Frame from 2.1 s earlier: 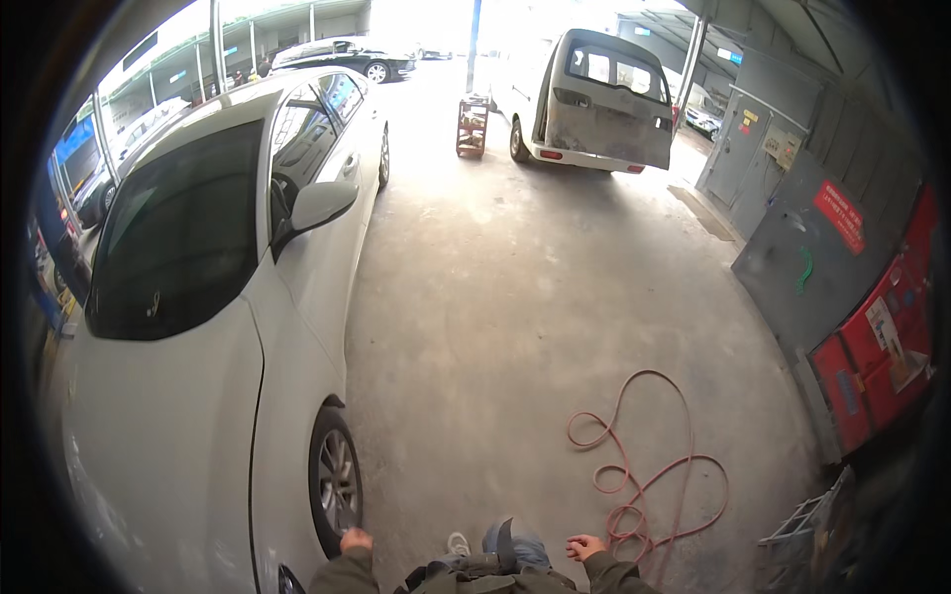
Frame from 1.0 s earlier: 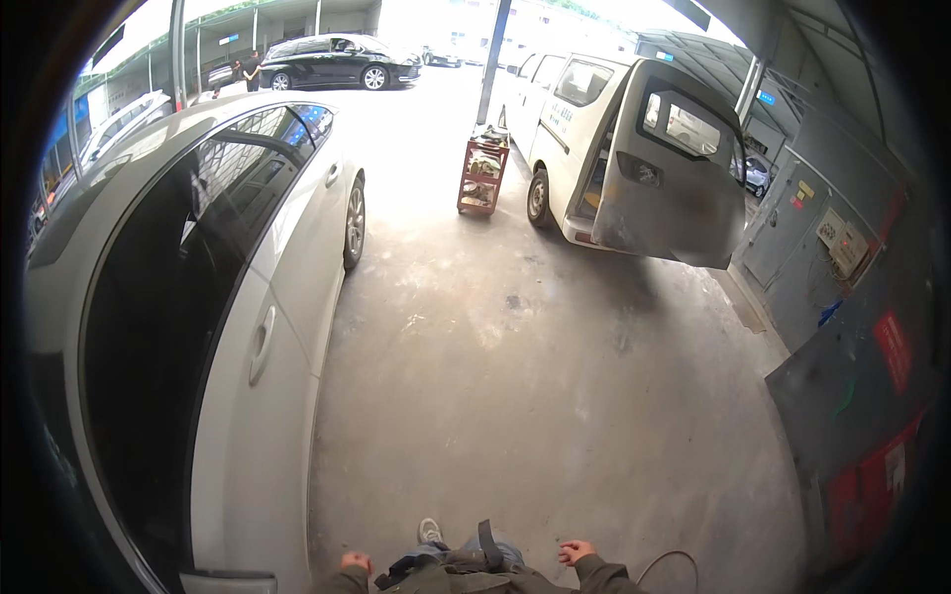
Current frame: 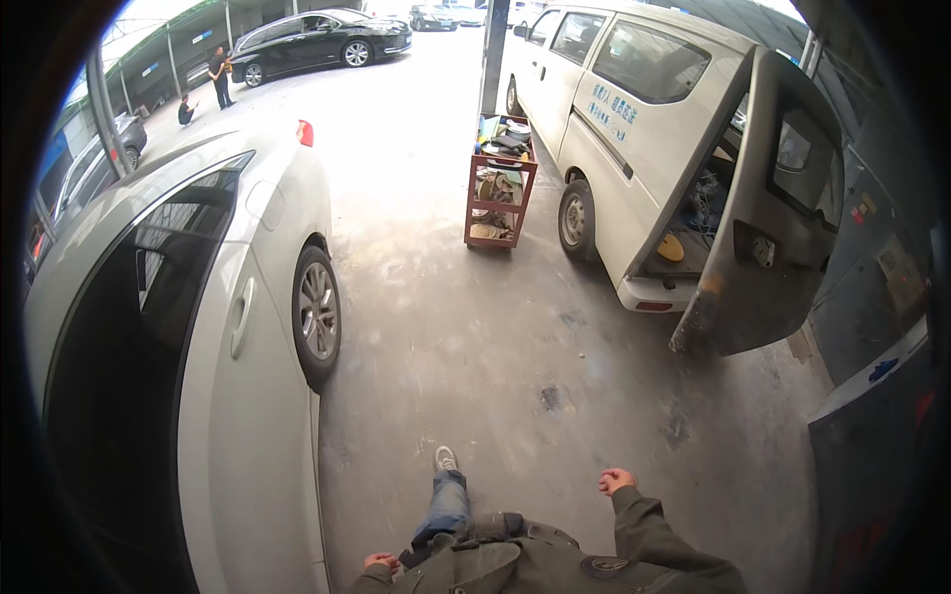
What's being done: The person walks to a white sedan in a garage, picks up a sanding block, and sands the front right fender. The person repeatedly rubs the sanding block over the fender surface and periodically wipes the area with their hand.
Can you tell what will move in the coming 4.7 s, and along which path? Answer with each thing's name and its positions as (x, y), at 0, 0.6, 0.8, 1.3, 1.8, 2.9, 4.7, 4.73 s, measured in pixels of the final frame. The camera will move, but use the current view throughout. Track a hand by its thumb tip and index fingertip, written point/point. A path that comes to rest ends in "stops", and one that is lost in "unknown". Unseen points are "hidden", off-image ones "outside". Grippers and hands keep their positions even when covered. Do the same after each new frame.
yellow-faced sanding block with black handle: hidden (498, 156) (498, 156) (498, 156) (500, 157) (496, 143) (576, 375) (580, 390)
left hand: (391, 556)/(386, 552) (360, 364)/(360, 363) (390, 371)/(391, 374) (387, 300)/(388, 305) (387, 231)/(387, 233) (447, 187)/(446, 189) (588, 416)/(605, 431) (587, 428)/(604, 443)
right hand: (600, 475)/(597, 473) (553, 426)/(551, 428) (566, 346)/(564, 350) (516, 203)/(517, 205) (505, 176)/(506, 166) (502, 155)/(492, 156) (579, 404)/(583, 401) (580, 417)/(584, 412)

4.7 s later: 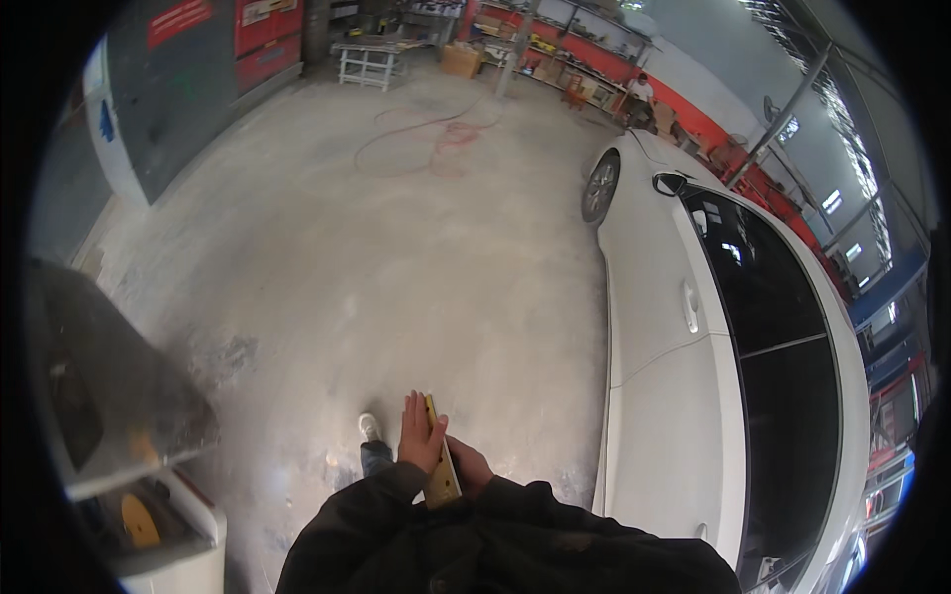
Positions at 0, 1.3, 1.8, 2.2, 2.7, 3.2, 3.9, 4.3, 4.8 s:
yellow-faced sanding block with black handle: (440, 460) (537, 151) (574, 127) (581, 101) (606, 119) (623, 121) (658, 140) (672, 153) (699, 167)
left hand: (442, 418)/(417, 393) (519, 147)/(527, 133) (559, 122)/(564, 121) (580, 108)/(576, 110) (578, 94)/(576, 96) (596, 96)/(594, 94) (648, 112)/(649, 111) (670, 128)/(671, 128) (690, 156)/(692, 157)
right hand: (441, 433)/(420, 437) (546, 154)/(539, 157) (579, 132)/(570, 137) (583, 101)/(586, 104) (610, 120)/(606, 120) (628, 123)/(622, 123) (664, 143)/(662, 141) (675, 156)/(674, 155) (704, 170)/(702, 170)

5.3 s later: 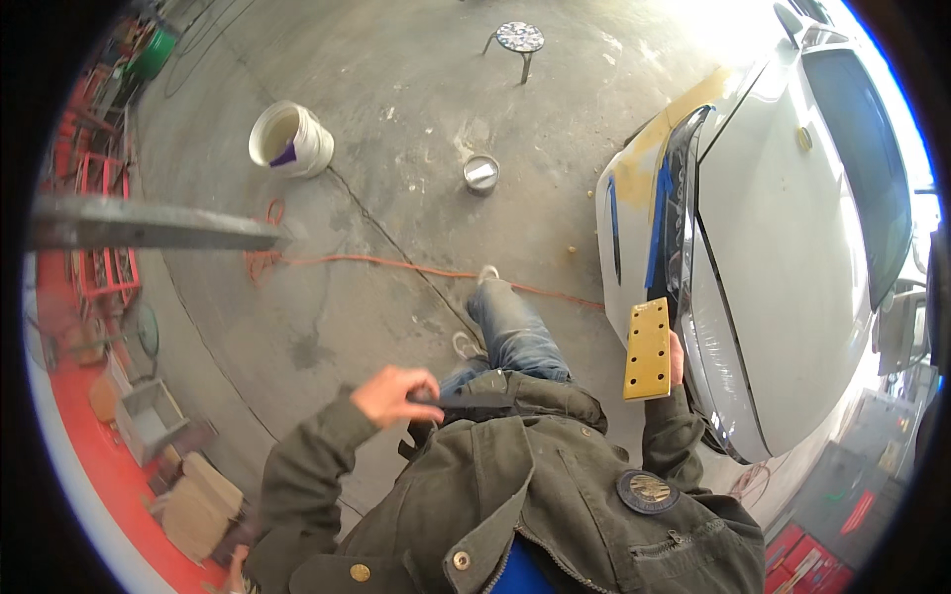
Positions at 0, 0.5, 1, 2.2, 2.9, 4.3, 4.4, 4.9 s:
yellow-faced sanding block with black handle: (648, 349) (550, 146) (545, 93) (670, 74) (659, 46) outside outside outside
left hand: (434, 400)/(431, 394) (309, 253)/(318, 260) (317, 70)/(327, 77) outside outside (696, 38)/(705, 53) (699, 51)/(704, 64) (675, 99)/(668, 114)
right hand: (666, 326)/(643, 318) (570, 130)/(548, 127) (568, 88)/(553, 80) (688, 89)/(685, 77) (693, 67)/(695, 66) outside (581, 1)/(581, 4) (581, 2)/(586, 7)

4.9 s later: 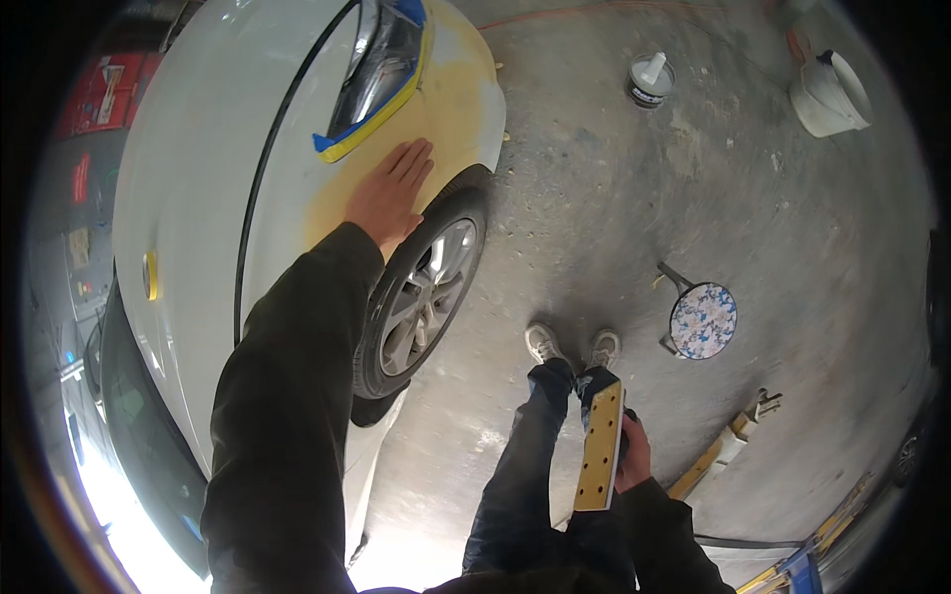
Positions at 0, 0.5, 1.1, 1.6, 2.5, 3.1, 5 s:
yellow-faced sanding block with black handle: (600, 447) (590, 451) (532, 447) (415, 329) (371, 284) (358, 358) (385, 254)
left hand: (416, 221)/(425, 162) (357, 306)/(368, 249) (377, 297)/(389, 239) (241, 264)/(246, 218) (198, 199)/(203, 155) (194, 196)/(200, 153) (190, 202)/(196, 156)
right hand: (626, 414)/(613, 409) (614, 423)/(602, 417) (559, 425)/(540, 416) (406, 328)/(433, 296) (354, 297)/(344, 263) (338, 371)/(312, 358) (392, 236)/(397, 197)

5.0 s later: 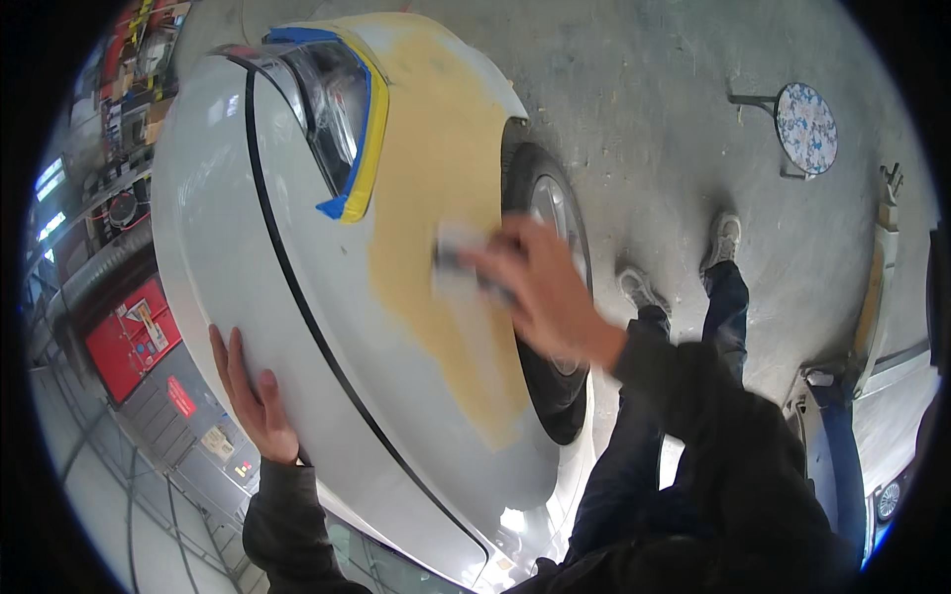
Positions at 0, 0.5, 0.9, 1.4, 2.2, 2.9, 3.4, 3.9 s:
yellow-faced sanding block with black handle: (498, 269) (471, 242) (464, 182) (462, 182) (497, 279) (490, 172) (482, 204) (655, 281)
right hand: (490, 245)/(465, 202) (471, 262)/(440, 218) (455, 210)/(440, 155) (454, 213)/(440, 156) (483, 308)/(461, 258) (474, 191)/(463, 139) (472, 226)/(453, 176) (667, 243)/(662, 238)

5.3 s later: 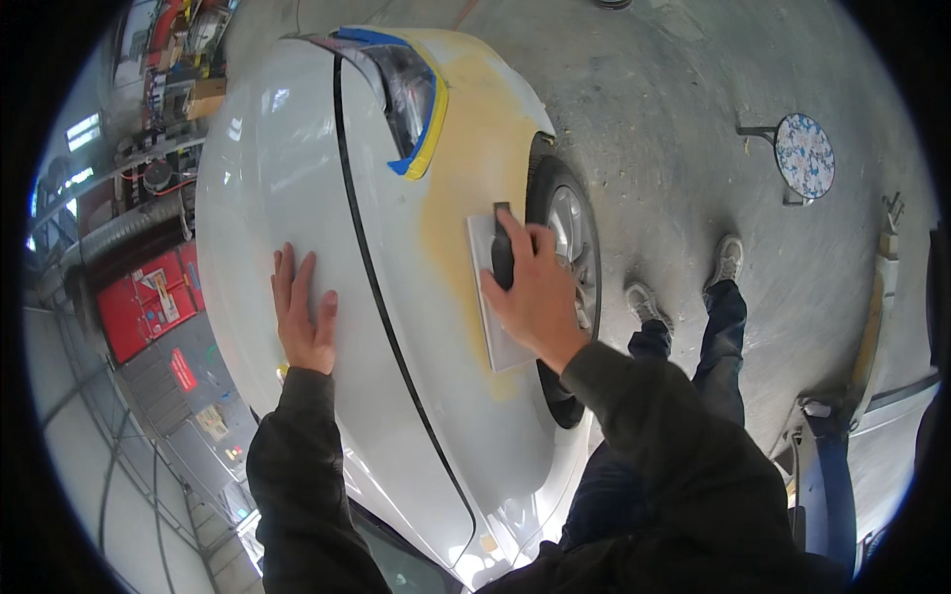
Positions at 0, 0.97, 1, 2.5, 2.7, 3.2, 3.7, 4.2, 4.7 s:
yellow-faced sanding block with black handle: (502, 287) (500, 311) (510, 340) (487, 289) (487, 223) (499, 181) (497, 205) (497, 269) (505, 313)
right hand: (485, 277)/(506, 218) (492, 318)/(485, 287) (495, 351)/(485, 322) (478, 290)/(472, 258) (473, 221)/(471, 184) (480, 152)/(491, 125) (478, 192)/(486, 156) (486, 280)/(478, 248) (495, 337)/(473, 308)

